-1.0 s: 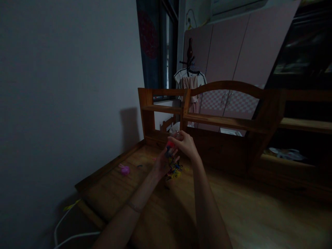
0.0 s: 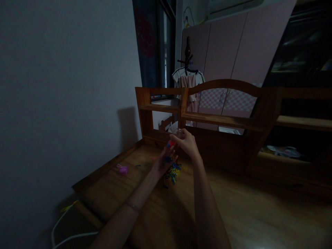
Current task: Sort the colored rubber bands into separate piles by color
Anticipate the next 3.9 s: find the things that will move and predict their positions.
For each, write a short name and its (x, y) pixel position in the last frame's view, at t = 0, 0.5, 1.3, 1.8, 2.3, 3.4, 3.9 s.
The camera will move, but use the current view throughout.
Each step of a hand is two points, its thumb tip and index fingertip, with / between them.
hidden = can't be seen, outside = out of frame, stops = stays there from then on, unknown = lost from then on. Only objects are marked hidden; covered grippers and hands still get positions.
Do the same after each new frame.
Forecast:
right hand: (173, 136)/(177, 134) (169, 141)/(173, 142) (171, 138)/(176, 137) (171, 139)/(175, 136) (172, 138)/(177, 137) (173, 137)/(176, 136) (178, 133)/(181, 133)

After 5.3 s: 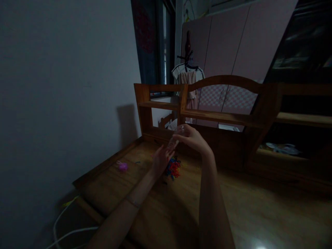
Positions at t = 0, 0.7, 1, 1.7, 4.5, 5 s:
clear plastic bottle: (176, 138) (176, 136) (176, 137) (175, 136) (121, 155) (119, 156)
left hand: (164, 146)/(170, 146) (162, 145)/(169, 145) (162, 145)/(171, 144) (168, 151)/(171, 147) (135, 153)/(133, 152) unknown
right hand: (176, 136)/(178, 131) (179, 136)/(178, 130) (178, 136)/(177, 131) (185, 133)/(182, 128) unknown

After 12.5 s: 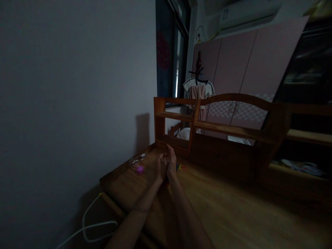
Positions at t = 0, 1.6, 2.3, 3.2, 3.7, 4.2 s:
pile of colored rubber bands: (169, 166) (167, 172) stops
left hand: (165, 158)/(166, 156) (166, 167)/(172, 166) (170, 173)/(172, 167) unknown
right hand: (173, 150)/(169, 145) (212, 200)/(212, 204) stops

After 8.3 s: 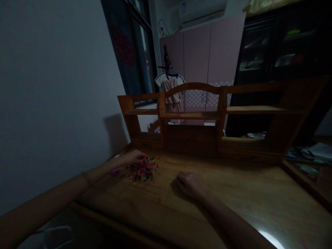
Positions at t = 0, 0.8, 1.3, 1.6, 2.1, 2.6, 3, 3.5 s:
left hand: (143, 162)/(145, 162) (155, 178)/(156, 173) (149, 170)/(159, 165) unknown

